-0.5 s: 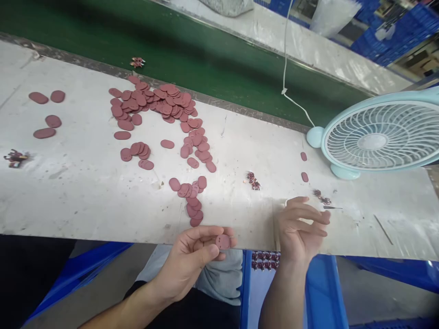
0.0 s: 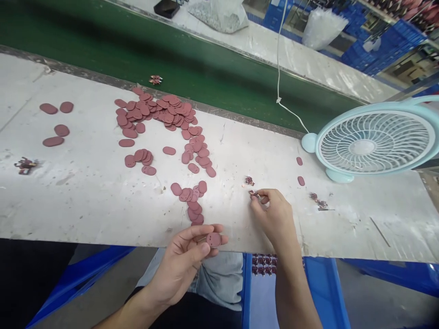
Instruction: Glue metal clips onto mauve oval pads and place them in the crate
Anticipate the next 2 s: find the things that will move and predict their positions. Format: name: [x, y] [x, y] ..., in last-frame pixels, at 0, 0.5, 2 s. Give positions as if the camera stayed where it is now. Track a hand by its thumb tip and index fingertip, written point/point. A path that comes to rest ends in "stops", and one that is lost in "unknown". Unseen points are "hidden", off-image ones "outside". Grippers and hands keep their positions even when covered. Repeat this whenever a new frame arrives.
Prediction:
mauve oval pad: [214, 239] [221, 242] [223, 243]
small metal clip: [254, 195] [233, 246] [229, 240]
left hand: [210, 243]/[212, 230] [216, 255]/[219, 239] [220, 254]/[222, 253]
right hand: [255, 196]/[255, 193] [234, 257]/[235, 247] [227, 245]/[227, 241]

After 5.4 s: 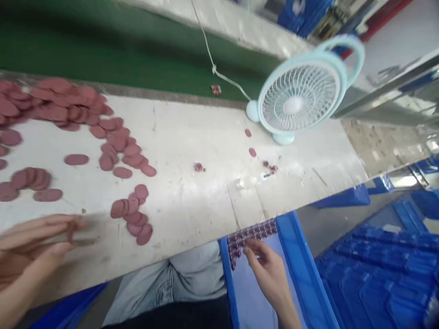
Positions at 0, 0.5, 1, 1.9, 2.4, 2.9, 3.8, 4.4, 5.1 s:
translucent glue bottle: [251, 182] [251, 182] [251, 182] [251, 182] [251, 182] [251, 182] [251, 182] [214, 147] [256, 195]
mauve oval pad: hidden [35, 236] [4, 247] [3, 239] outside outside [131, 271] [107, 294] [109, 284]
small metal clip: hidden hidden hidden hidden outside [191, 166] [222, 202] stops
right hand: [247, 248]/[246, 244] [197, 83]/[206, 77] [208, 84]/[215, 79] outside [26, 70]/[35, 61] [196, 185]/[193, 178] [235, 173]/[234, 173] [202, 152]/[197, 143] [229, 192]/[230, 178]

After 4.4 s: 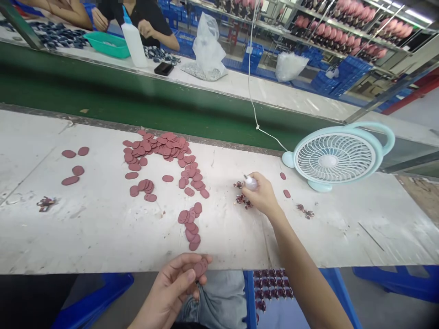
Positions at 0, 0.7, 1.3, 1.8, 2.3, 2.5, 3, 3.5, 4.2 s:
translucent glue bottle: [251, 184] [282, 234] [276, 257] [259, 247] [242, 258] [240, 259] [237, 257] [238, 255] [285, 240]
mauve oval pad: [200, 268] [200, 264] [210, 267] [219, 270] [217, 268] [216, 267] stops
left hand: [197, 265]/[202, 260] [199, 262]/[203, 257] [209, 277]/[211, 254] [222, 283]/[218, 261] [215, 268]/[221, 256] stops
right hand: [246, 189]/[242, 180] [269, 227]/[271, 215] [295, 275]/[280, 254] [288, 247]/[261, 241] [251, 274]/[244, 257] [248, 270]/[242, 255] [250, 270]/[243, 256] [249, 269]/[243, 254] [307, 242]/[291, 227]

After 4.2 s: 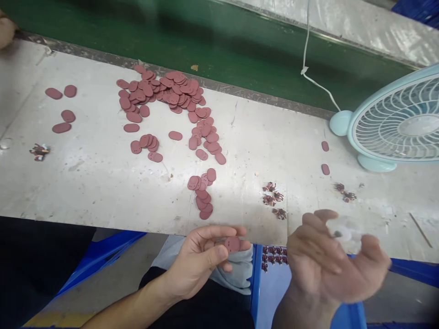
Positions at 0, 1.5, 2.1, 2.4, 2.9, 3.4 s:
translucent glue bottle: [346, 234] [323, 206] stops
small metal clip: [279, 213] [242, 247] [242, 242] stops
left hand: [230, 250]/[235, 235] [230, 255]/[227, 243] [234, 253]/[229, 258] stops
right hand: [365, 236]/[341, 213] [239, 253]/[237, 247] [242, 248]/[239, 245] [239, 250]/[236, 244] [238, 248]/[235, 237] [242, 248]/[239, 238]

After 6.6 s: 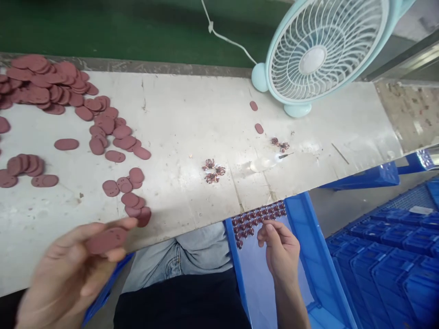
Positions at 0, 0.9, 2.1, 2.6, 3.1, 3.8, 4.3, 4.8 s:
translucent glue bottle: [261, 164] [241, 207] hidden hidden [255, 213] [260, 170] stops
mauve oval pad: [106, 240] [160, 247] [156, 240] [158, 240] [155, 240] [160, 234] [154, 238] [153, 247]
small metal clip: [211, 177] [211, 177] [211, 177] [211, 177] [211, 177] [212, 178] [216, 216] [188, 234]
left hand: [89, 240]/[95, 227] [178, 255]/[174, 224] [170, 239]/[177, 225] [171, 238]/[178, 225] [169, 238]/[175, 225] [166, 232]/[172, 220] [168, 242]/[169, 227] [174, 255]/[166, 238]
right hand: [269, 224]/[263, 223] [243, 208]/[218, 204] unknown

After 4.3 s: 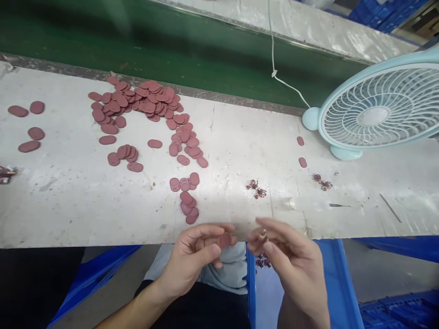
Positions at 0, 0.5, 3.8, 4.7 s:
translucent glue bottle: [303, 204] [303, 204] [303, 204] [298, 222]
mauve oval pad: [224, 240] [229, 248] hidden hidden
mauve oval pad: [175, 185] [175, 185] hidden [220, 238]
small metal clip: [263, 237] [236, 245] hidden hidden
left hand: [221, 246]/[224, 233] [226, 260]/[226, 242] unknown
right hand: [260, 236]/[258, 221] [236, 251]/[234, 248] [298, 262]/[291, 262] [313, 217]/[290, 213]

